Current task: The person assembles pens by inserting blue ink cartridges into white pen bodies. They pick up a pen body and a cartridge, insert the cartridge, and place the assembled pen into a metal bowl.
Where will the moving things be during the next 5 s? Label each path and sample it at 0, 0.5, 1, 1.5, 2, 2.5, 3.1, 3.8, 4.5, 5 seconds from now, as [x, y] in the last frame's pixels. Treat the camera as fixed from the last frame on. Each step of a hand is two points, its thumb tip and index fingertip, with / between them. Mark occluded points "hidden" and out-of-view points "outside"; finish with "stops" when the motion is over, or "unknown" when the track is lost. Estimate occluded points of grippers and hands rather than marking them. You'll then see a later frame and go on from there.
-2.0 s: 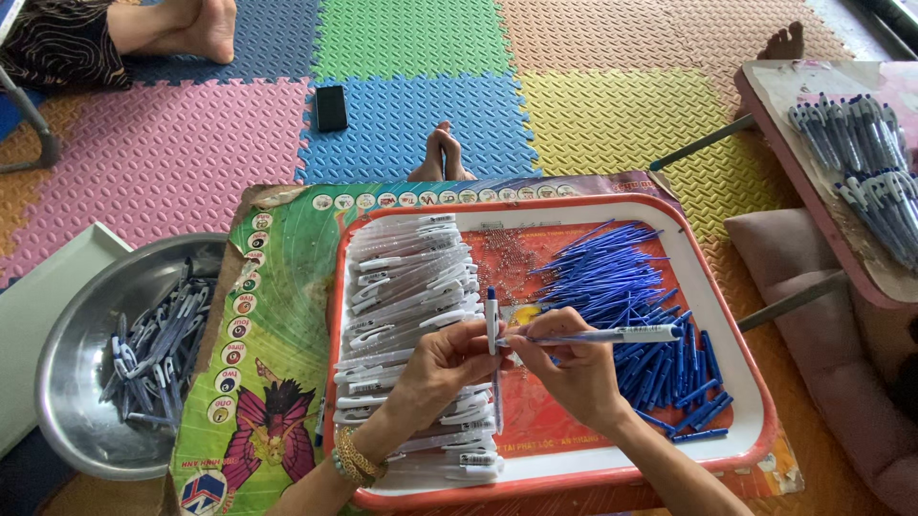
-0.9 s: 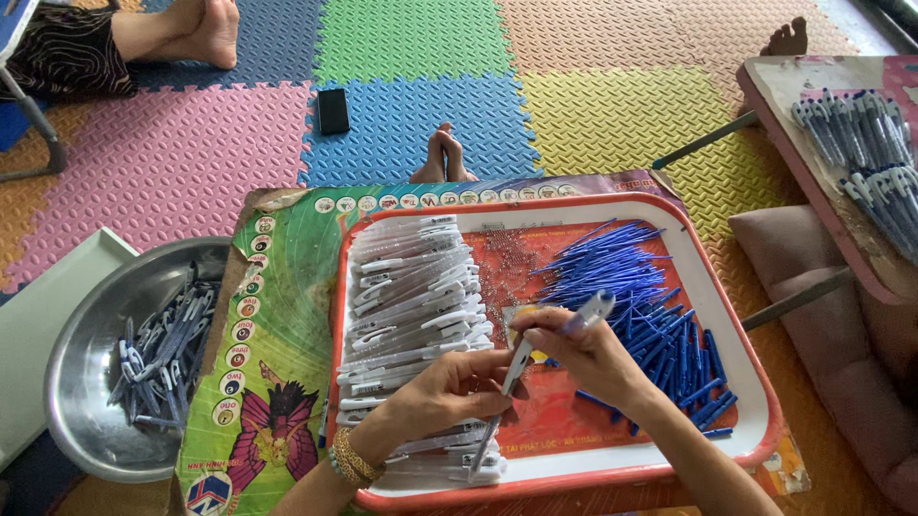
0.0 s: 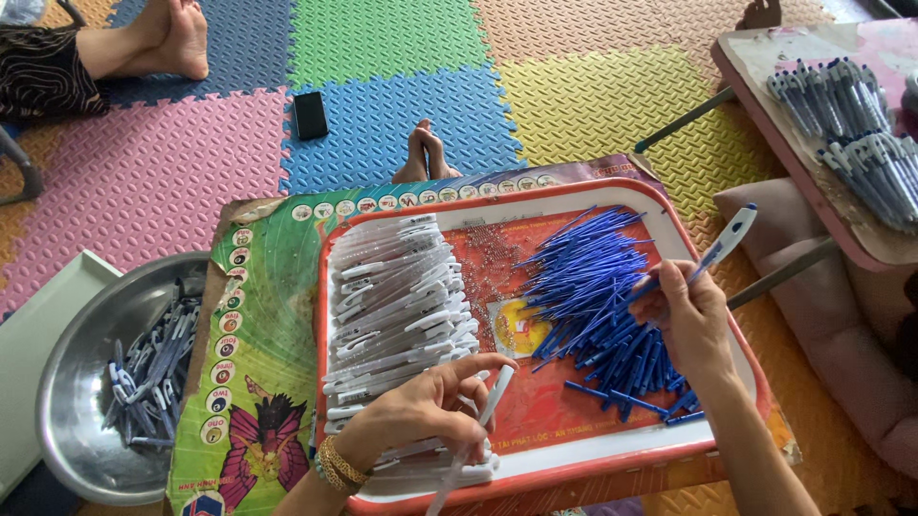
white and blue click pen: [713, 254] [708, 260] [712, 261] [716, 263] [730, 273] [670, 297] [675, 304] [682, 303] [680, 305] [670, 309]
pen with translucent white barrel: [472, 439] [442, 344] hidden hidden hidden hidden hidden hidden hidden hidden
blue pen plunger with ink cartridge: [631, 297] [633, 299] [631, 305] [616, 306] [664, 308] hidden hidden hidden hidden hidden
left hand: [480, 439]/[513, 367] [460, 345]/[476, 341] [409, 273]/[426, 263] [474, 317]/[480, 300] [491, 328]/[493, 334] [547, 291]/[552, 288] [309, 415]/[315, 370] [302, 322]/[293, 271] [302, 345]/[292, 304] [321, 275]/[302, 238]
right hand: [666, 267]/[654, 276] [668, 273]/[653, 281] [670, 275]/[657, 280] [663, 280]/[646, 285] [684, 288]/[668, 311] [653, 305]/[655, 292] [657, 307]/[649, 299] [661, 304]/[655, 301] [659, 307]/[650, 314] [659, 310]/[667, 298]

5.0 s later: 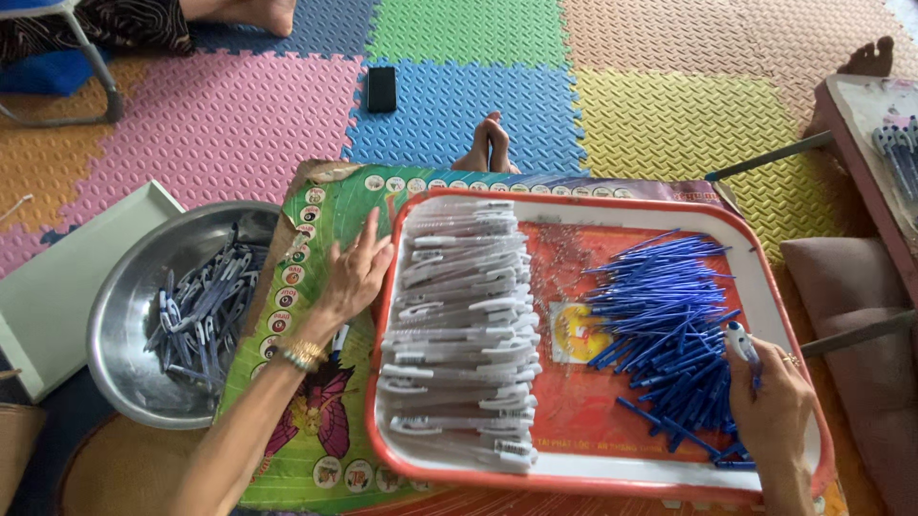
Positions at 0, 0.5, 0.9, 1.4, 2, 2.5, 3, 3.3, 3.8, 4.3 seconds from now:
white and blue click pen: [744, 353] [751, 355] [768, 362] [752, 398] [572, 430] [667, 423] [894, 412] [891, 400] [871, 416] [662, 459]
pen with translucent white barrel: [343, 330] [359, 283] [344, 309] [395, 400] [512, 411] [528, 431] [484, 435] [488, 437] [472, 440] [517, 431]
blue pen plunger: hidden hidden hidden hidden [489, 384] [530, 365] [504, 376] [516, 382] [492, 382] [534, 369]
left hand: [390, 247]/[378, 207] [386, 336]/[393, 297] [339, 359]/[333, 326] [403, 421]/[409, 387] [531, 428]/[538, 402] [539, 433]/[547, 421] [498, 438]/[506, 408] [503, 441]/[511, 409] [489, 445]/[496, 423] [529, 436]/[538, 403]
right hand: [732, 351]/[741, 341] [732, 348]/[723, 348] [742, 349]/[733, 343] [693, 382]/[660, 362] [554, 444]/[529, 406] [575, 424]/[592, 420] [821, 373]/[835, 377] [820, 359]/[832, 366] [802, 359]/[812, 358] [557, 431]/[581, 428]

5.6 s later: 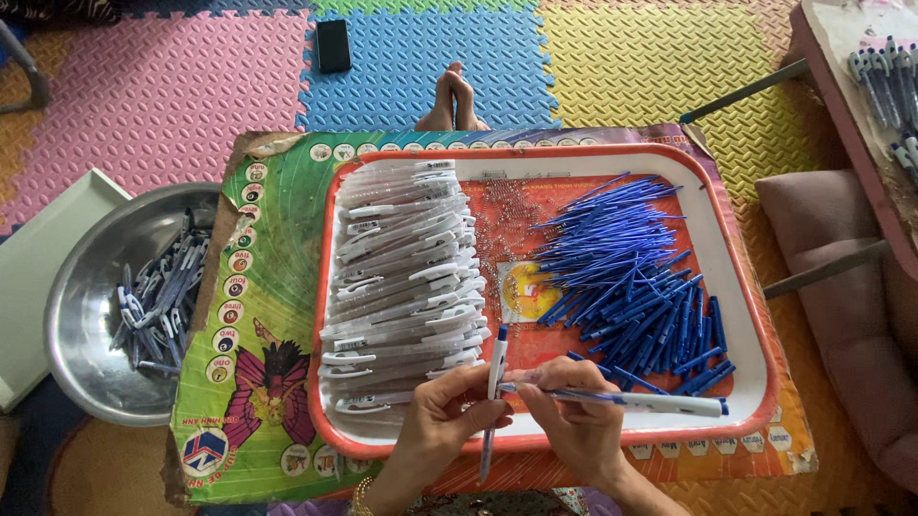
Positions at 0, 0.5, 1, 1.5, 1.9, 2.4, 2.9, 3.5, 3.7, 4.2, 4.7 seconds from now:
white and blue click pen: [624, 400] [620, 402] [627, 393] [620, 402] [613, 383] [560, 485] [613, 373] [582, 411] [577, 378] [695, 325] [596, 320]
pen with translucent white barrel: [492, 401] [491, 399] [491, 398] [494, 398] [494, 398] [493, 394] [508, 413] [502, 412] [507, 407] [478, 394] [494, 368]
blue pen plunger: [502, 334] [500, 331] [500, 325] [501, 325] [504, 326] [503, 321] hidden hidden hidden [636, 318] hidden
left hand: [503, 405]/[511, 372] [504, 400]/[512, 369] [500, 397]/[514, 366] [506, 399]/[516, 363] [503, 398]/[513, 366] [504, 395]/[510, 363] [517, 422]/[531, 419] [509, 420]/[527, 416] [511, 415]/[530, 382] [486, 399]/[496, 375] [503, 372]/[519, 365]
right hand: [524, 391]/[543, 387] [519, 388]/[540, 386] [531, 382]/[546, 377] [520, 387]/[541, 387] [528, 383]/[542, 377] [507, 414]/[500, 384] [543, 370]/[532, 372] [547, 380]/[555, 381] [558, 367]/[576, 388] [669, 316]/[659, 301] [562, 363]/[552, 374]

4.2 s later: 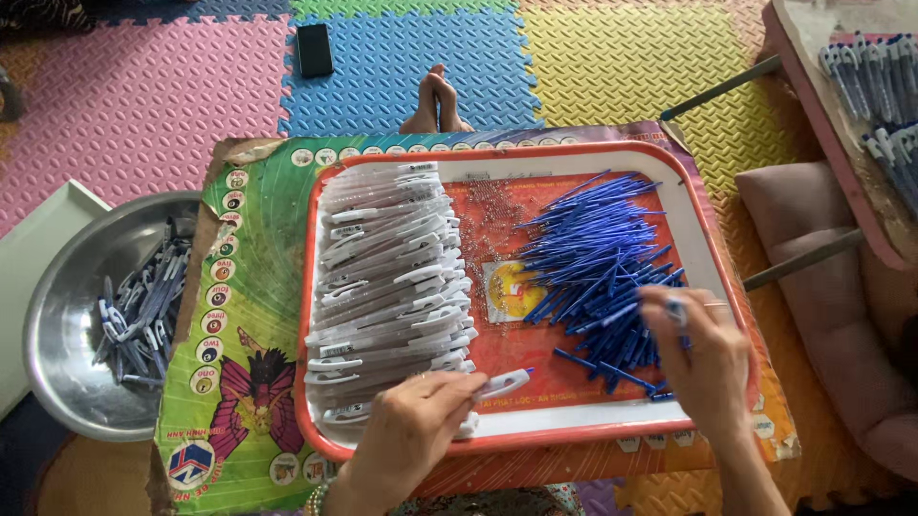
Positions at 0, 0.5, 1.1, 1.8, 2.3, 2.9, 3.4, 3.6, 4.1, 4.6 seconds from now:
white and blue click pen: [677, 318] [581, 318] [595, 306] [611, 314] [644, 287] [652, 292] [652, 292] [651, 293] [650, 293] [733, 303]
pen with translucent white barrel: [466, 396] [481, 368] [465, 340] [399, 307] hidden hidden hidden hidden hidden hidden
pen with translucent white barrel: hidden hidden hidden hidden hidden hidden hidden hidden [290, 366] [251, 355]
thin blue ink cartridge: [529, 371] [538, 362] [547, 353] [548, 302] [580, 284] [581, 285] [577, 287] [577, 288] [579, 286] hidden
left hand: [474, 400]/[483, 375] [489, 372]/[505, 365] [509, 340]/[496, 359] [417, 293]/[425, 297] [337, 306]/[361, 275] [307, 453]/[284, 352] [319, 459]/[310, 377] [318, 457]/[295, 356] [308, 446]/[273, 351] [255, 385]/[242, 368]
right hand: [651, 311]/[642, 296] [548, 361]/[540, 372] [558, 352]/[543, 356] [619, 319]/[606, 302] [649, 288]/[633, 267] [639, 288]/[631, 274] [636, 290]/[629, 277] [636, 291]/[629, 279] [637, 291]/[631, 279] [691, 307]/[647, 300]

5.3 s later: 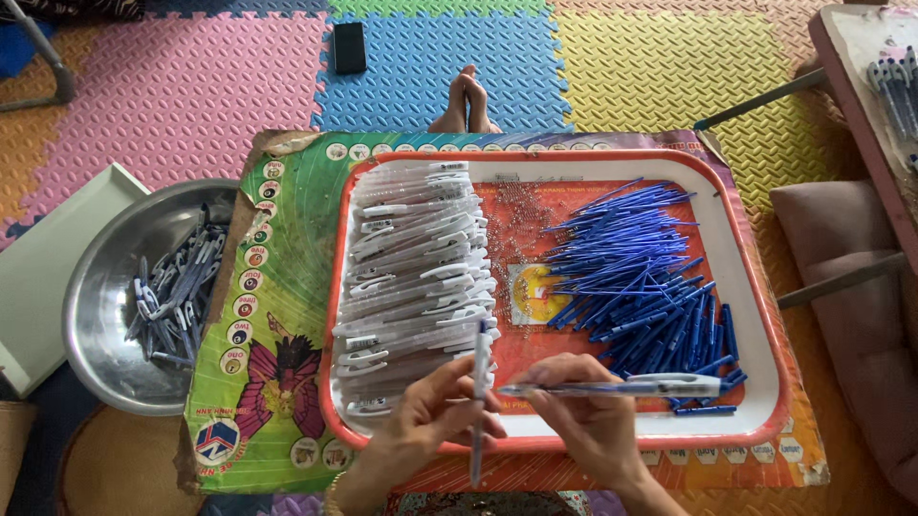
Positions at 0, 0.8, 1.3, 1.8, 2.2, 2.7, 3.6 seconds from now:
white and blue click pen: [617, 387] [620, 397] [611, 447] [602, 345] [776, 276] [690, 288] [711, 271]
pen with translucent white barrel: [479, 403] [491, 399] [493, 402] [508, 435] [491, 453] [488, 441] [463, 318]
blue pen plunger: [482, 327] [493, 330] [504, 330] [586, 319] [654, 309] hidden hidden
thin blue ink cartridge: hidden hidden hidden hidden [572, 354] [558, 340] [604, 281]
left hand: [480, 406]/[496, 364] [497, 409]/[501, 358] [498, 410]/[511, 369] [517, 441]/[539, 410] [502, 451]/[530, 415] [495, 441]/[518, 405] [473, 322]/[486, 326]
right hand: [530, 395]/[537, 384] [520, 388]/[534, 387] [511, 412]/[532, 412] [553, 363]/[554, 383] [708, 282]/[686, 293] [636, 319]/[615, 295] [661, 270]/[641, 277]

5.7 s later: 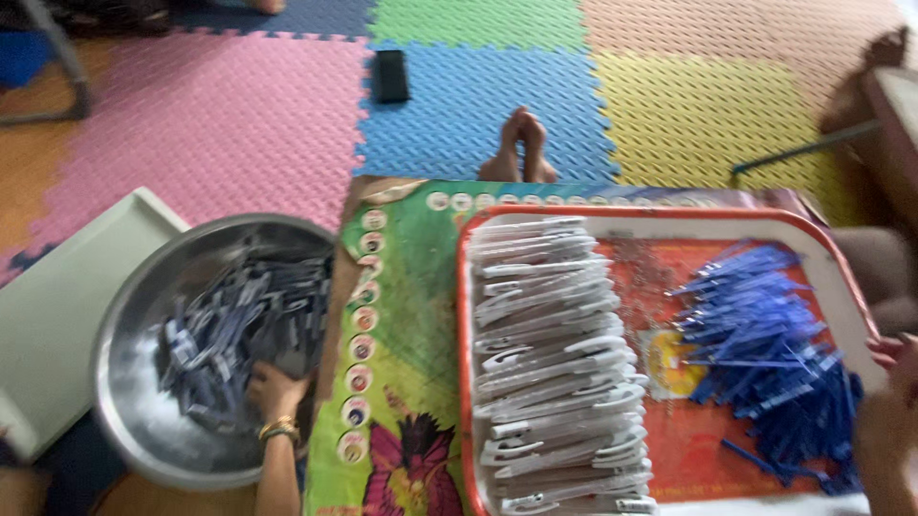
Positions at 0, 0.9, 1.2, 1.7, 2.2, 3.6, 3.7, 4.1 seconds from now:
white and blue click pen: hidden outside outside outside outside [700, 423] [803, 414] [893, 464]
handful of white and blue pens: hidden hidden [280, 358] [254, 345] [369, 412] [422, 428] stops
left hand: [321, 366]/[249, 359] [302, 337]/[285, 332] [292, 334]/[296, 354] [278, 364]/[276, 364] [386, 443]/[371, 446] [735, 471]/[726, 426] [727, 468]/[715, 412] [723, 459]/[721, 413]
right hand: [916, 350]/[896, 335] [900, 343]/[877, 339] [899, 343]/[878, 339] [893, 339]/[870, 334] [884, 359]/[857, 354] [700, 460]/[682, 468] [768, 435]/[735, 460] [780, 453]/[790, 444]

